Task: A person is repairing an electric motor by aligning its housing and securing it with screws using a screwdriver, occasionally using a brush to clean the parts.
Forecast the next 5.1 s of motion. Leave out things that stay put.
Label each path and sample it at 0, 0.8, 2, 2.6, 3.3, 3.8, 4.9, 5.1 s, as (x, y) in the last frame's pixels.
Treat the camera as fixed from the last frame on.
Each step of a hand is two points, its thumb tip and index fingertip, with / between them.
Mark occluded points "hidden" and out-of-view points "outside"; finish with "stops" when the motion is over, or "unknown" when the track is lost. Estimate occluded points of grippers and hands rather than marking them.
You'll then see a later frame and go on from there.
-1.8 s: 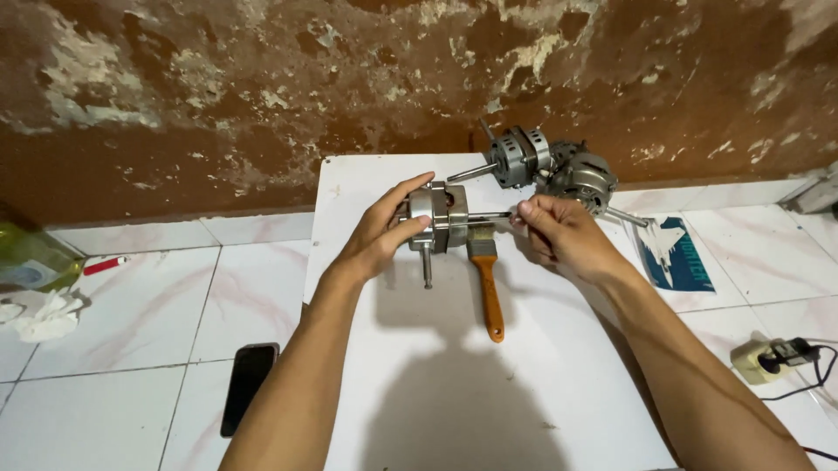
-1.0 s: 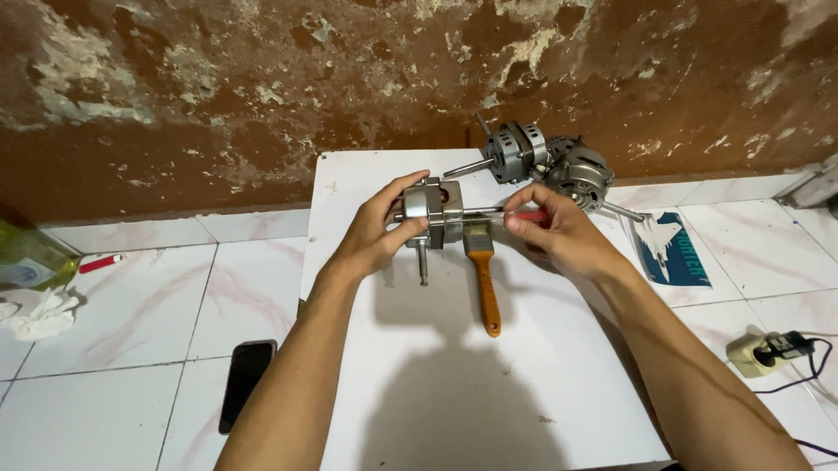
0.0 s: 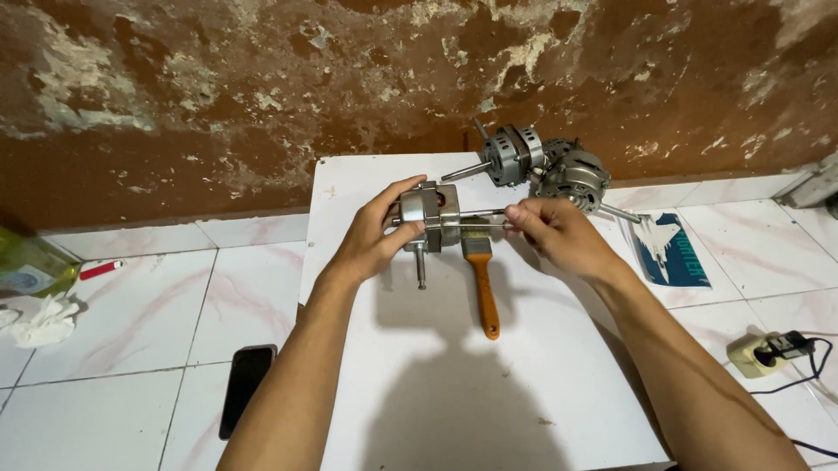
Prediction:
right hand: (509, 204)/(512, 234) (506, 220)/(504, 211) (504, 224)/(508, 200) (505, 221)/(505, 214) (501, 225)/(502, 223) (499, 228)/(501, 211) (510, 240)/(498, 230) (512, 239)/(499, 233)

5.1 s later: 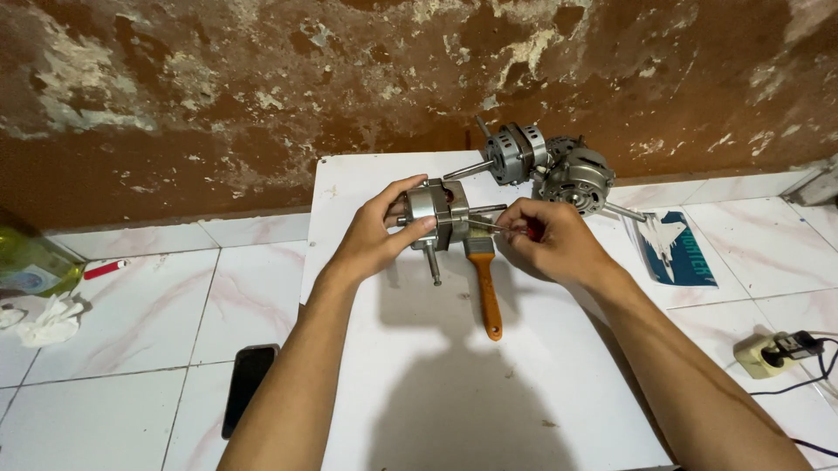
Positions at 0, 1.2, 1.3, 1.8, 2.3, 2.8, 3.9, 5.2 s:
red-handled screwdriver: (512, 229) (491, 242) (489, 242) (531, 225) (531, 225) (514, 237) (505, 245) (507, 245)
metal bolt: hidden (456, 227) (456, 225) (500, 200) (502, 197) (479, 210) (468, 220) (469, 230)
small metal nut: (463, 297) (463, 297) (463, 297) (459, 266) (455, 236) (451, 208) (461, 220) (463, 229)
left hand: (433, 224)/(423, 179) (454, 234)/(445, 241) (454, 241)/(443, 250) (467, 299)/(464, 299) (489, 297)/(480, 300) (449, 210)/(446, 206) (460, 220)/(457, 217) (463, 228)/(460, 224)
right hand: (516, 239)/(502, 233) (468, 230)/(465, 218) (469, 228)/(467, 220) (508, 207)/(514, 207) (512, 204)/(516, 203) (493, 210)/(490, 206) (479, 219)/(476, 217) (482, 221)/(474, 235)

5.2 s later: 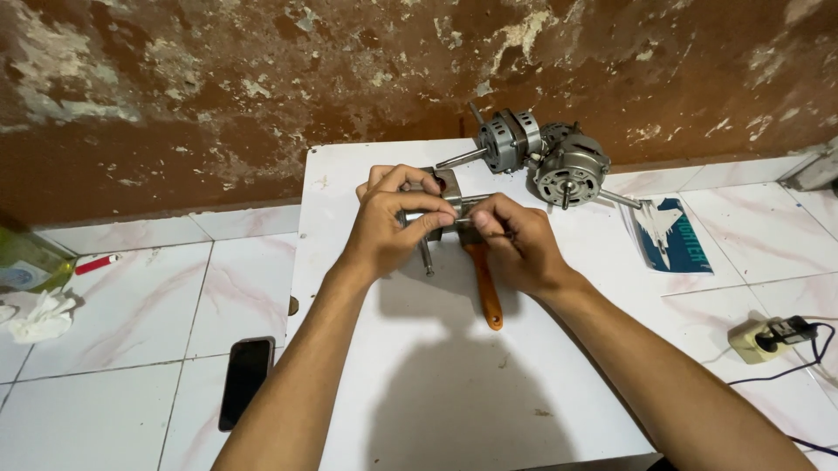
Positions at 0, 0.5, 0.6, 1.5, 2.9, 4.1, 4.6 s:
silver electric motor: (433, 204) (433, 204) (433, 204) (430, 205) (428, 224) (431, 214) (432, 214)
red-handled screwdriver: (500, 234) (505, 234) (506, 234) (513, 233) (503, 200) (512, 190) (509, 190)
metal bolt: (462, 220) (463, 224) (464, 224) hidden (508, 263) stops
left hand: (455, 218)/(452, 214) (458, 222)/(456, 217) (459, 224)/(456, 218) (426, 187)/(391, 161) (417, 221)/(431, 192) (456, 248)/(412, 191) (464, 250)/(418, 191)
right hand: (475, 211)/(466, 224) (468, 210)/(477, 244) (468, 210)/(479, 246) (494, 251)/(498, 246) (502, 202)/(493, 198) (505, 189)/(507, 188) (496, 191)/(498, 178)

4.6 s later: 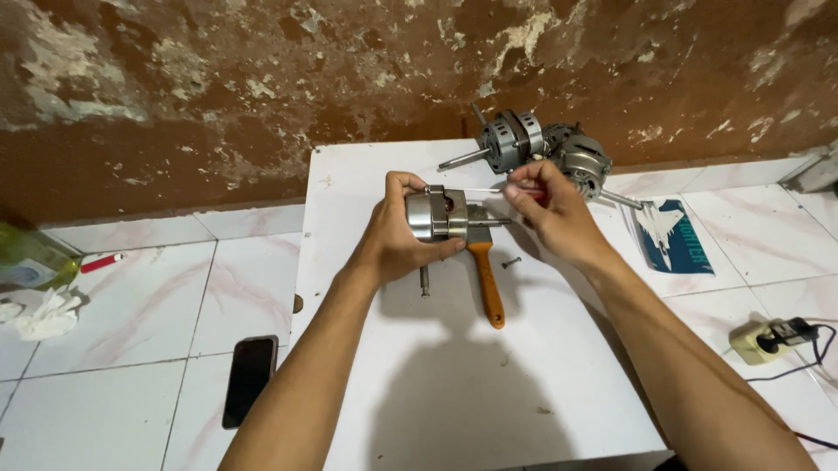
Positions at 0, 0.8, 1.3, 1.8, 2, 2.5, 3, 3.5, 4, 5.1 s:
red-handled screwdriver: (512, 191) (513, 189) (508, 196) (509, 196) (514, 190) (511, 194) (518, 187) (512, 192) (520, 188) (538, 179)
left hand: (467, 251)/(422, 192) (469, 246)/(423, 193) (467, 247)/(422, 195) (467, 249)/(423, 195) (472, 249)/(428, 197) (469, 247)/(427, 199) (472, 247)/(432, 197) (473, 251)/(432, 201) (473, 248)/(432, 200) (427, 190)/(429, 190)
right hand: (499, 192)/(502, 179) (498, 200)/(503, 182) (516, 184)/(510, 205) (511, 194)/(509, 201) (501, 199)/(505, 172) (523, 181)/(518, 202) (517, 192)/(518, 179) (538, 175)/(523, 177) (527, 190)/(532, 165) (540, 191)/(534, 181)

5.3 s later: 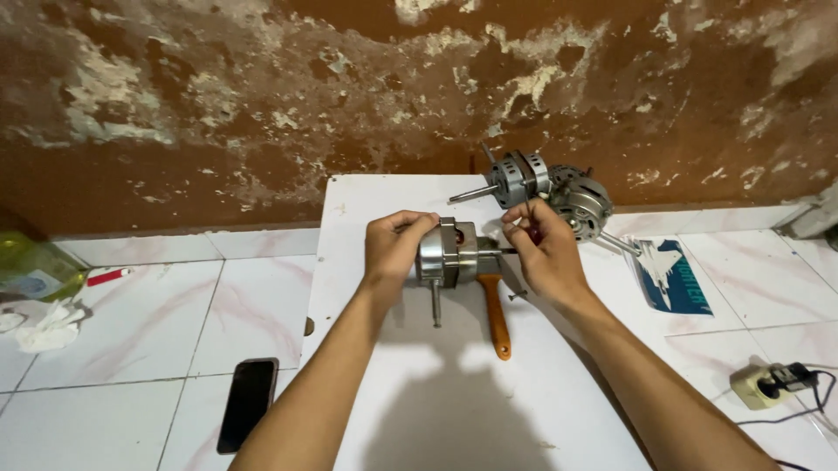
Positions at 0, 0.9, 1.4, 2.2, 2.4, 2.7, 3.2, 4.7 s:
red-handled screwdriver: (521, 225) (485, 200) (484, 199) (477, 203) (481, 200) (483, 193) stops
right hand: (511, 230)/(505, 221) (451, 222)/(456, 222) (453, 224)/(453, 218) (452, 218)/(458, 226) (459, 213)/(465, 225) (463, 217)/(472, 227) (468, 224)/(474, 231) (458, 223)/(453, 212)

